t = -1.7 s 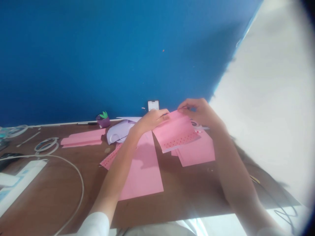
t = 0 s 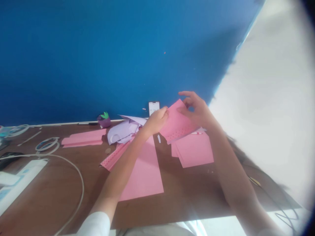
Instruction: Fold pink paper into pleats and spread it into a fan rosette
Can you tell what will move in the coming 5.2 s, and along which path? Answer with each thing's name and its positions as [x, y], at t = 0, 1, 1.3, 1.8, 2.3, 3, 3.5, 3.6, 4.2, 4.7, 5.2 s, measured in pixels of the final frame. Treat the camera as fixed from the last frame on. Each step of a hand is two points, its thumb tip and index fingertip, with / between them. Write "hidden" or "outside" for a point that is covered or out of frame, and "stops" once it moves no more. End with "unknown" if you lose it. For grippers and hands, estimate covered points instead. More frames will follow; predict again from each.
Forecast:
pink paper with red-patterned borders: [178, 122] [178, 122] [179, 121] [178, 124] [179, 131] [179, 123] [178, 123] [178, 124] [179, 125] [180, 123] [180, 122]
left hand: [169, 111]/[166, 117] [177, 116]/[169, 117] [175, 118]/[169, 117] [176, 116]/[171, 119] [181, 118]/[174, 121] [171, 109]/[165, 117] [169, 112]/[173, 108] [170, 112]/[171, 109] [175, 112]/[170, 114] [170, 110]/[173, 109] [173, 112]/[174, 109]
right hand: [181, 109]/[178, 94] [179, 109]/[177, 98] [180, 111]/[176, 99] [179, 108]/[177, 97] [181, 116]/[177, 105] [183, 112]/[180, 100] [180, 111]/[176, 105] [180, 111]/[177, 108] [180, 111]/[180, 106] [182, 109]/[181, 101] [184, 107]/[184, 95]

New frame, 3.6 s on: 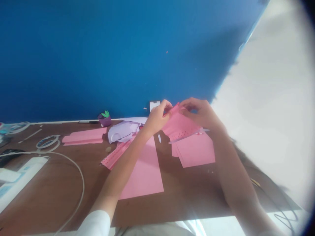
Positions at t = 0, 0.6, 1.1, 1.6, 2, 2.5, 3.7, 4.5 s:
pink paper with red-patterned borders: [179, 124] [180, 124] [181, 123] [182, 121] [178, 120] [177, 120] [173, 111] [173, 108]
left hand: [171, 112]/[173, 109] [177, 112]/[171, 114] [172, 110]/[174, 109] [174, 111]/[175, 109] [168, 108]/[170, 110] [169, 110]/[172, 110] [161, 108]/[164, 108] [159, 107]/[157, 105]
right hand: [182, 110]/[179, 107] [181, 111]/[182, 106] [183, 109]/[182, 101] [186, 107]/[185, 95] [182, 110]/[181, 98] [184, 107]/[181, 105] [189, 105]/[191, 105] [189, 102]/[191, 100]

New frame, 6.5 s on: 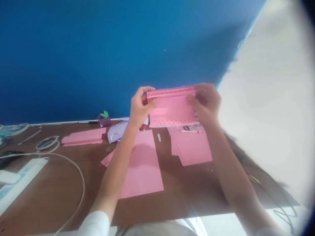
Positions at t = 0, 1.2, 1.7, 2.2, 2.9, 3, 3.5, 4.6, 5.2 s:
pink paper with red-patterned borders: [172, 106] [176, 116] [177, 116] [178, 115] [176, 113] [176, 113] [178, 117] [176, 125] [170, 123]
left hand: [160, 100]/[155, 92] [167, 111]/[167, 109] [170, 106]/[166, 114] [171, 110]/[166, 113] [168, 105]/[166, 108] [169, 105]/[167, 109] [167, 106]/[166, 114] [170, 107]/[163, 116] [163, 113]/[167, 112]
right hand: [188, 97]/[193, 88] [183, 103]/[186, 91] [184, 102]/[188, 90] [185, 104]/[190, 90] [184, 106]/[188, 90] [185, 105]/[188, 90] [188, 98]/[185, 93] [178, 106]/[177, 95] [180, 105]/[179, 105]

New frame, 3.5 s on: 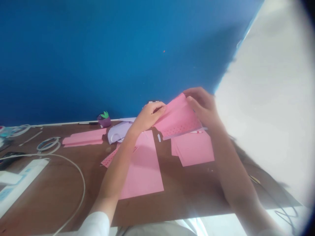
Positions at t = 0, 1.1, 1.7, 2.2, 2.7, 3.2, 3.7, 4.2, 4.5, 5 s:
pink paper with red-patterned borders: [177, 117] [176, 126] [170, 123] [172, 121] [174, 119] [175, 128] stops
left hand: [166, 107]/[166, 115] [169, 108]/[163, 117] [163, 114]/[166, 113] [161, 111]/[168, 108] [165, 107]/[165, 113] [174, 111]/[167, 121] [175, 110]/[164, 120] [173, 109]/[164, 121] [171, 109]/[160, 120] [171, 109]/[163, 120]
right hand: [187, 99]/[184, 94] [178, 107]/[177, 96] [180, 106]/[179, 106] [187, 103]/[181, 104] [182, 101]/[182, 100] [178, 107]/[177, 106] [177, 106]/[175, 105] [175, 107]/[174, 106] [177, 106]/[177, 105] [179, 106]/[177, 104]

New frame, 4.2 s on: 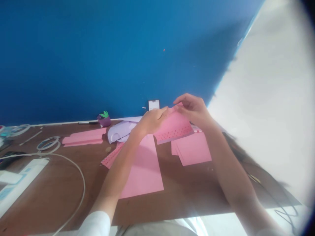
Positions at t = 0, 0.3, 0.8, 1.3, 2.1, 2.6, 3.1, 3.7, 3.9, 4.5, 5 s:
left hand: [173, 109]/[164, 120] [172, 109]/[161, 119] [171, 109]/[164, 119] [172, 113]/[157, 121] [176, 117]/[169, 115] [176, 115]/[173, 117] [177, 115]/[170, 122] [169, 121]/[161, 121] [171, 119]/[161, 121] [172, 110]/[169, 117] [173, 113]/[169, 116]
right hand: [175, 107]/[174, 105] [178, 106]/[177, 105] [179, 106]/[178, 104] [180, 106]/[179, 105] [176, 108]/[173, 102] [176, 111]/[173, 98] [177, 110]/[175, 106] [179, 107]/[178, 103] stops

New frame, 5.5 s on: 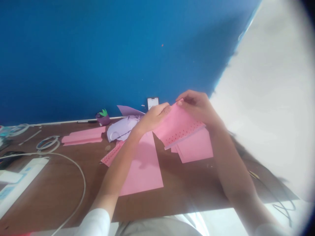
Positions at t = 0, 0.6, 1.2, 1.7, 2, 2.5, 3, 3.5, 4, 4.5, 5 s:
pink paper with red-patterned borders: [177, 125] [176, 129] [177, 128] [179, 123] [179, 123] [175, 126] [181, 121] [181, 118] [177, 122] [173, 126] [173, 127]
left hand: [174, 106]/[165, 115] [175, 106]/[166, 117] [175, 108]/[164, 118] [173, 107]/[165, 117] [172, 110]/[170, 113] [175, 108]/[167, 117] [172, 107]/[163, 114] [166, 111]/[168, 106] [168, 117]/[169, 115] [167, 116]/[166, 119] [163, 117]/[166, 119]
right hand: [178, 102]/[178, 103] [176, 106]/[175, 107] [177, 103]/[175, 106] [182, 100]/[180, 103] [183, 99]/[182, 102] [176, 104]/[174, 107] [185, 98]/[184, 100] [188, 96]/[187, 99] [181, 102]/[180, 105] [177, 108]/[174, 108] [177, 109]/[175, 110]

